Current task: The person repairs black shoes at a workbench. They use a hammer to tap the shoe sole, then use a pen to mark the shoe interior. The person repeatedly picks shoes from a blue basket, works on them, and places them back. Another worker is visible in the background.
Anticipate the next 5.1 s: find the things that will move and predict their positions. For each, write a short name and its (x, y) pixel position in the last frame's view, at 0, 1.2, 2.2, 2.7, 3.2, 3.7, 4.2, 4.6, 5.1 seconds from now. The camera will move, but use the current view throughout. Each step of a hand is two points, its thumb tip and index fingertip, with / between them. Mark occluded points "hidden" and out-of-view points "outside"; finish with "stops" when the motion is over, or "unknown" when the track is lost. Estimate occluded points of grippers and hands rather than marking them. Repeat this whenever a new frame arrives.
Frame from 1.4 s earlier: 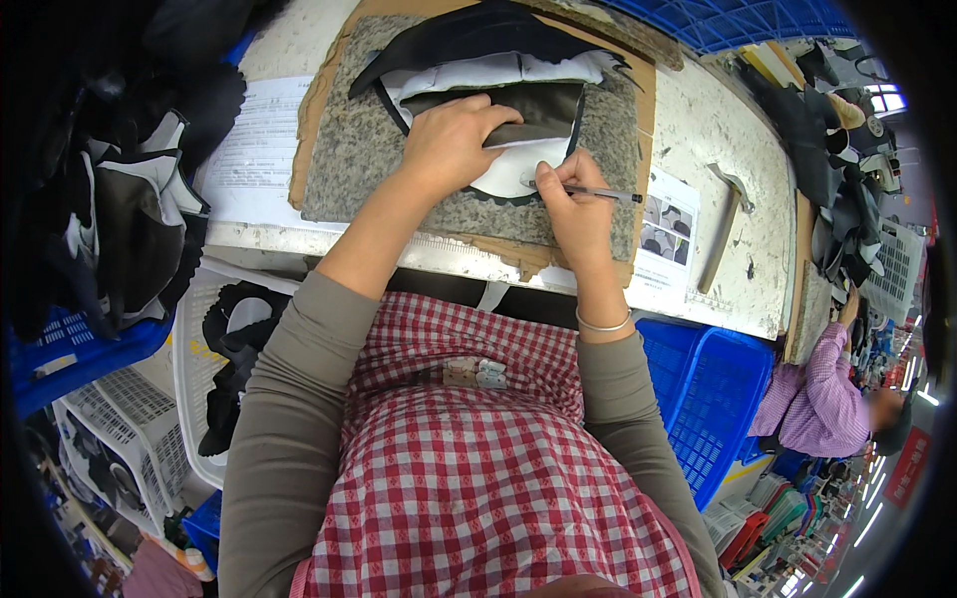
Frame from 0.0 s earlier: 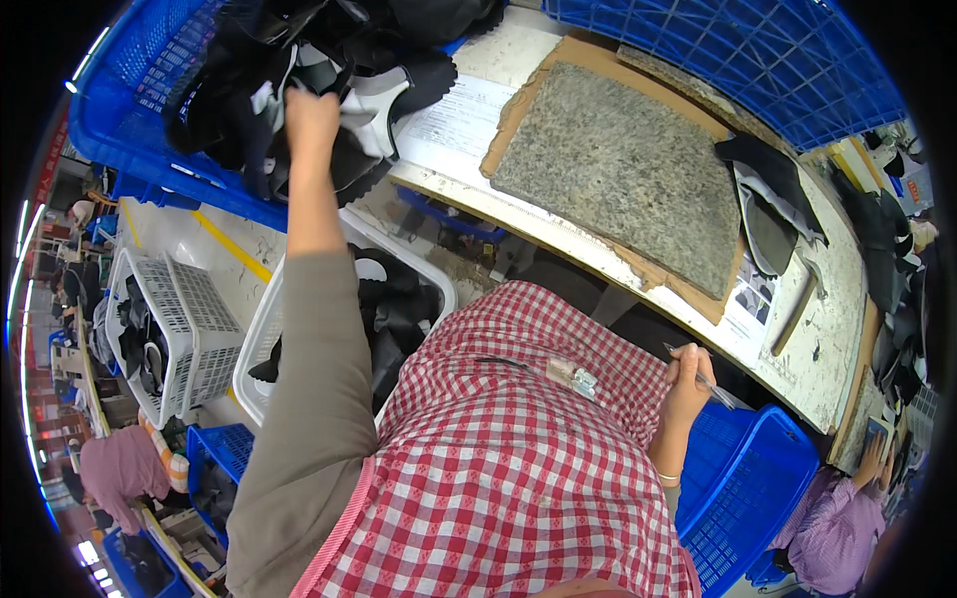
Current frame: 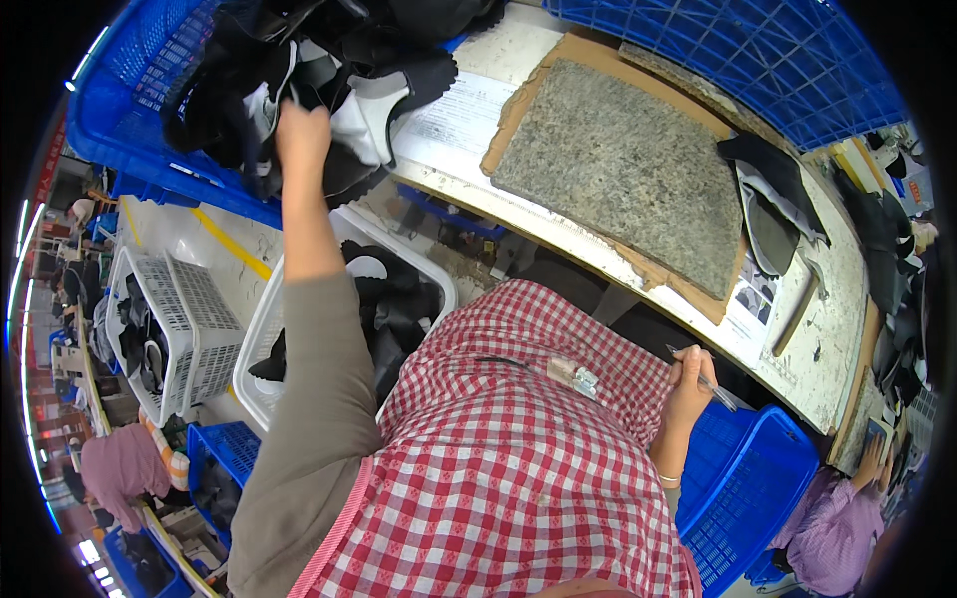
ballpoint pen: (703, 378) (717, 199) (732, 323) (711, 256) (710, 252) (756, 305) (715, 322) (724, 330) (689, 247)
black shoe upper with white lining: (299, 78) (623, 202) (701, 160) (698, 171) (693, 173) (756, 191) (746, 196) stops
black shoe upper with white lining: (371, 120) (371, 120) (371, 120) (371, 120) (371, 120) (371, 120) (445, 150) (612, 124) (614, 142)
left hand: (331, 104)/(301, 103) (537, 204)/(555, 204) (656, 218)/(674, 189) (674, 209)/(681, 187) (673, 210)/(680, 188) (731, 209)/(740, 193) (436, 104)/(426, 85) (617, 145)/(625, 128) (613, 175)/(617, 161)
right hand: (694, 342)/(675, 352) (691, 178)/(688, 189) (721, 263)/(707, 247) (688, 221)/(690, 240) (690, 225)/(691, 236) (758, 277)/(742, 261) (705, 286)/(684, 284) (716, 295)/(698, 292) (659, 218)/(666, 222)

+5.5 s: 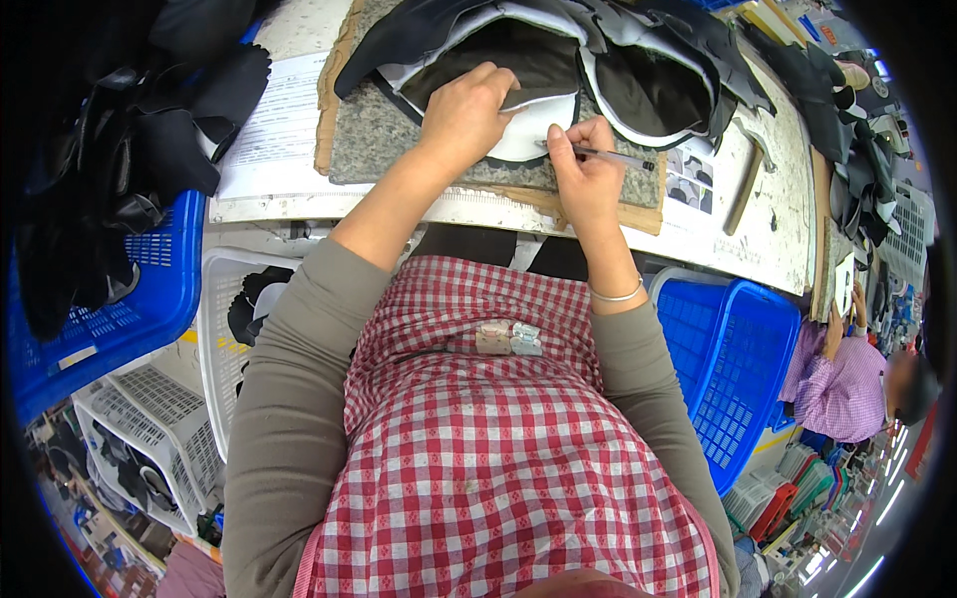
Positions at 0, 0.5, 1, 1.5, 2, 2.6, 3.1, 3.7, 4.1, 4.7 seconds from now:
ballpoint pen: (598, 154) (588, 147) (603, 157) (607, 153) (612, 155) (599, 118) (610, 147) (568, 137) (562, 134) (570, 138)
black shoe upper with white lining: (471, 72) (472, 66) (474, 65) (776, 155) stops
black shoe upper with white lining: hidden hidden hidden hidden (121, 183) (361, 44) (419, 63) (404, 92) (404, 92) (413, 79)
left hand: (521, 106)/(507, 89) (519, 106)/(507, 88) (422, 16)/outside outside (107, 201)/(95, 182) (199, 35)/outside (509, 134)/(484, 83) (449, 106)/(427, 97) (449, 108)/(427, 97) (373, 20)/(368, 11)
right hand: (546, 129)/(564, 144) (546, 128)/(561, 144) (559, 134)/(568, 149) (563, 129)/(572, 148) (567, 134)/(575, 150) (619, 103)/(570, 97) (611, 117)/(569, 107) (517, 119)/(536, 136) stops

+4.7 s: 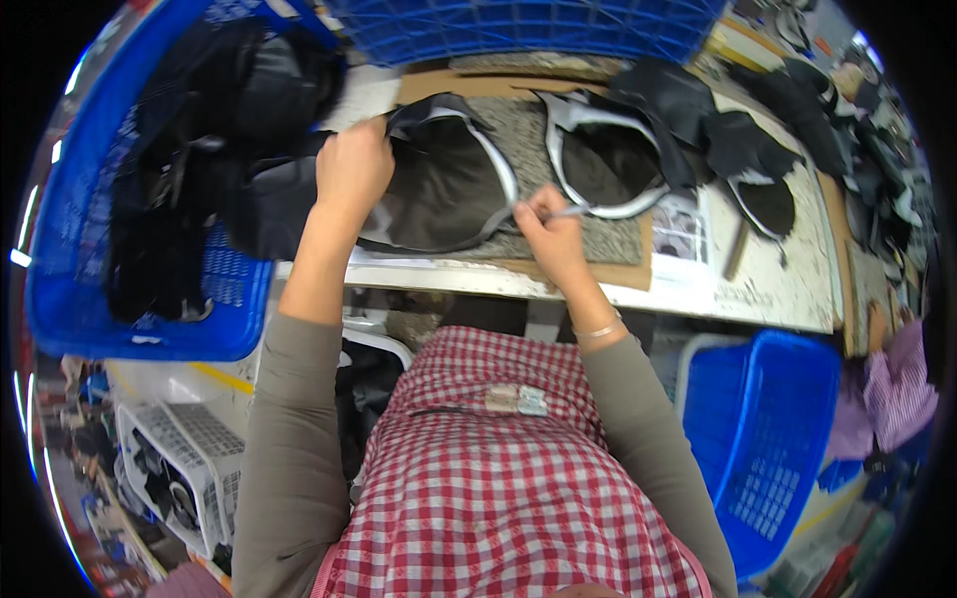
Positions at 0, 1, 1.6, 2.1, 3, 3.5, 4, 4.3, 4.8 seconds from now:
ballpoint pen: (556, 214) hidden (504, 258) (562, 246) (572, 229) (572, 215) (568, 214) (589, 213) (585, 218)
black shoe upper with white lining: (434, 176) (714, 127) stops
black shoe upper with white lining: (274, 202) (302, 215) (395, 253) (439, 224) (492, 165) (501, 176) (499, 172) (495, 177) (604, 135)
left hand: (388, 133)/(385, 126) (249, 231)/(242, 196) (317, 163)/(332, 143) (337, 194)/(345, 176) (513, 193)/(502, 177) (514, 200)/(505, 183) (516, 202)/(504, 180) (454, 136)/(442, 114) unknown
right hand: (514, 206)/(531, 220) (505, 210)/(499, 192) (481, 256)/(476, 245) (533, 205)/(528, 173) (537, 212)/(533, 217) (526, 212)/(543, 218) (527, 214)/(542, 219) (546, 206)/(558, 217) (542, 212)/(555, 222)

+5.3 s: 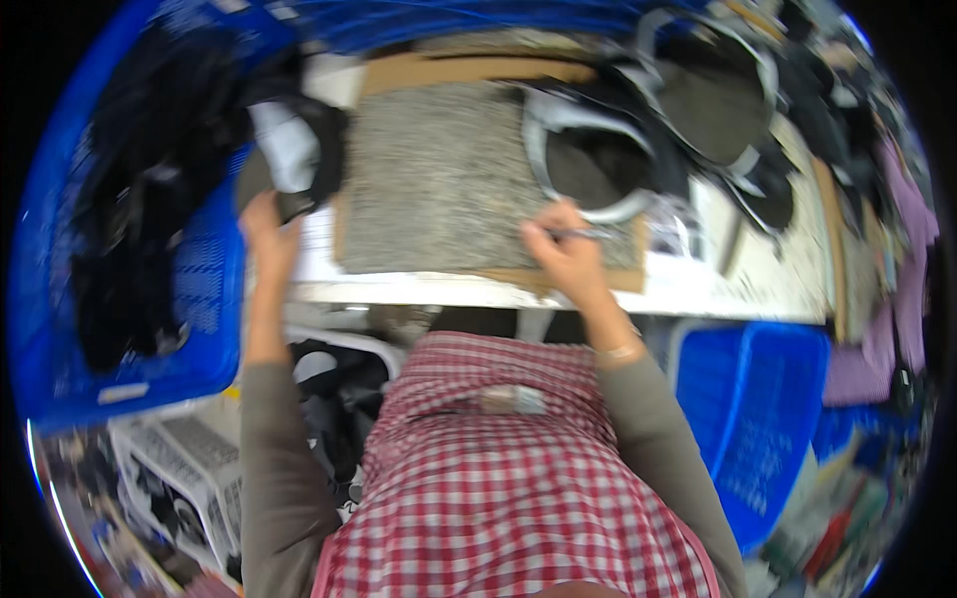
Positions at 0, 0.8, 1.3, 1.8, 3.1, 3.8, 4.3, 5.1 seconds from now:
ballpoint pen: (571, 233) (583, 234) (583, 223) (547, 201) (572, 220) (579, 226) (491, 219) (554, 175)
black shoe upper with white lining: (292, 149) (271, 86) (466, 149) (467, 150) (652, 83) (586, 69) stops
black shoe upper with white lining: hidden hidden hidden hidden hidden (102, 267) (194, 278) (456, 137)
left hand: (285, 222)/(265, 190) (268, 92)/(257, 92) (489, 213)/(482, 167) (487, 177)/(474, 164) (598, 66)/(569, 13) (85, 313)/(86, 313) (134, 293)/(103, 279) outside
right hand: (525, 231)/(537, 235) (536, 225)/(552, 232) (544, 209)/(549, 209) (498, 197)/(521, 203) (519, 209)/(536, 220) (539, 203)/(529, 208) (528, 199)/(470, 196) (516, 173)/(530, 162)

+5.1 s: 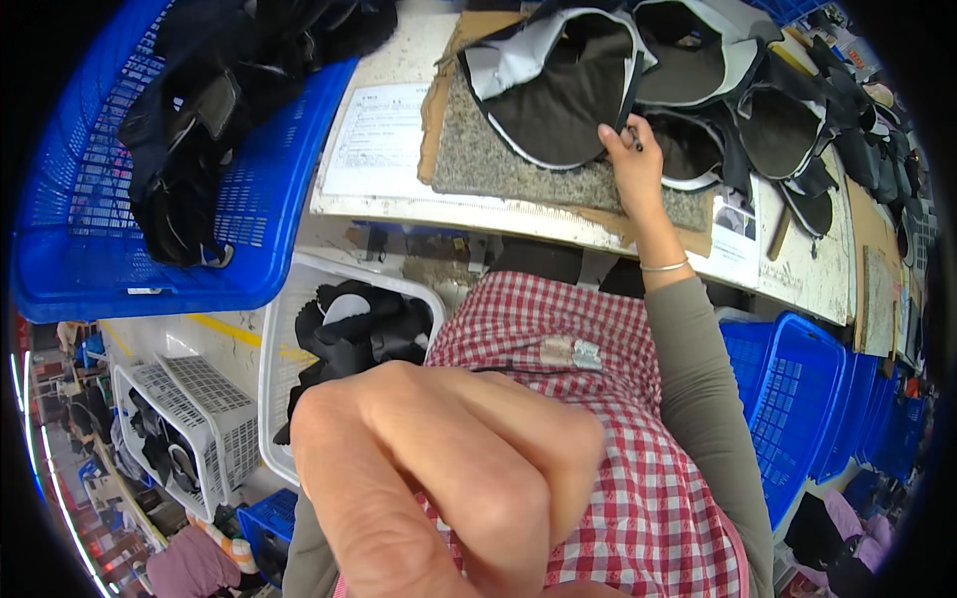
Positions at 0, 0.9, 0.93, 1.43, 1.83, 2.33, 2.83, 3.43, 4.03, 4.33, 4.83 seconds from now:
ballpoint pen: (634, 139) (631, 144) (631, 144) (680, 180) (627, 168) (619, 169) (648, 181) (668, 189) (665, 158) (662, 139) (592, 202)
black shoe upper with white lining: (553, 85) (539, 103) (537, 102) (539, 95) (535, 95) (535, 95) (559, 36) (535, 84) stops
black shoe upper with white lining: hidden hidden hidden hidden hidden hidden (196, 115) (224, 76) (519, 222) (508, 54) (503, 112)
left hand: outside outside outside/(580, 587) (556, 159)/(560, 140) (559, 145)/(560, 130) (558, 147)/(566, 122) (565, 84)/(556, 50) (218, 83)/(221, 67) (336, 90)/(357, 75) (360, 87)/(366, 86) (483, 181)/(467, 167)
right hand: (601, 130)/(611, 124) (597, 136)/(606, 127) (597, 136)/(607, 127) (646, 154)/(627, 138) (584, 156)/(595, 165) (585, 160)/(596, 168) (614, 164)/(620, 172) (629, 161)/(617, 160) (601, 112)/(548, 84) (618, 100)/(621, 112) (566, 164)/(579, 168)

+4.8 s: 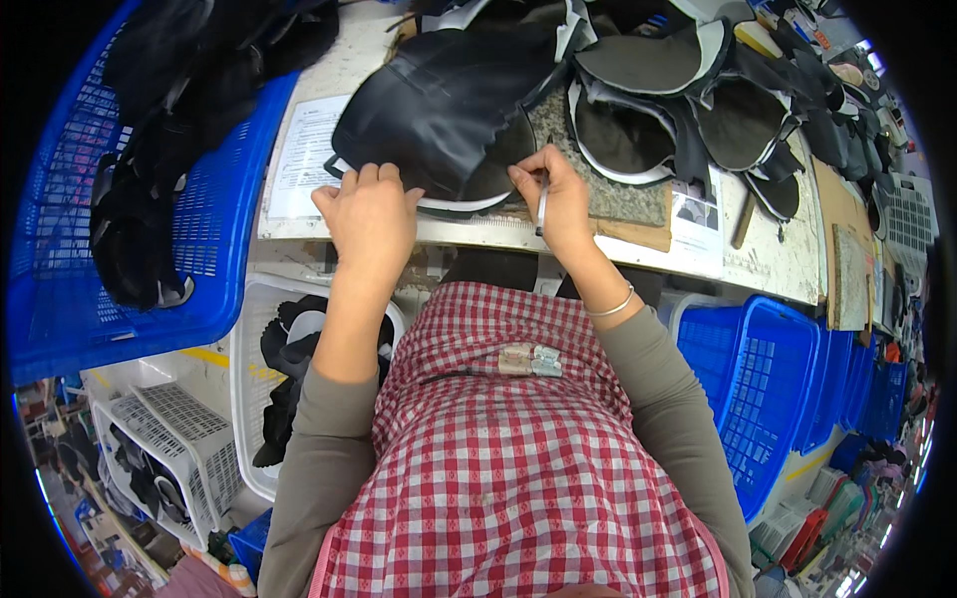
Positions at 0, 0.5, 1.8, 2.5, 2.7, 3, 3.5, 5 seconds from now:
ballpoint pen: (541, 205) (586, 188) (553, 173) (560, 171) (539, 130) (492, 154) hidden (531, 160)
black shoe upper with white lining: (441, 120) (411, 117) (437, 111) outside outside stops
black shoe upper with white lining: hidden hidden hidden (115, 249) (115, 249) (115, 238) (473, 288) (382, 133)
left hand: (424, 194)/(407, 181) (477, 191)/(463, 153) (415, 89)/(392, 43) (432, 0)/outside (277, 75)/(238, 51) (135, 231)/(126, 238) (379, 311)/(389, 310) (377, 177)/(371, 160)
right hand: (511, 167)/(525, 170) (549, 150)/(523, 152) (509, 157)/(516, 160) (517, 167)/(513, 137) (500, 140)/(500, 94) (448, 155)/(445, 116) (534, 163)/(495, 180) (453, 159)/(465, 156)

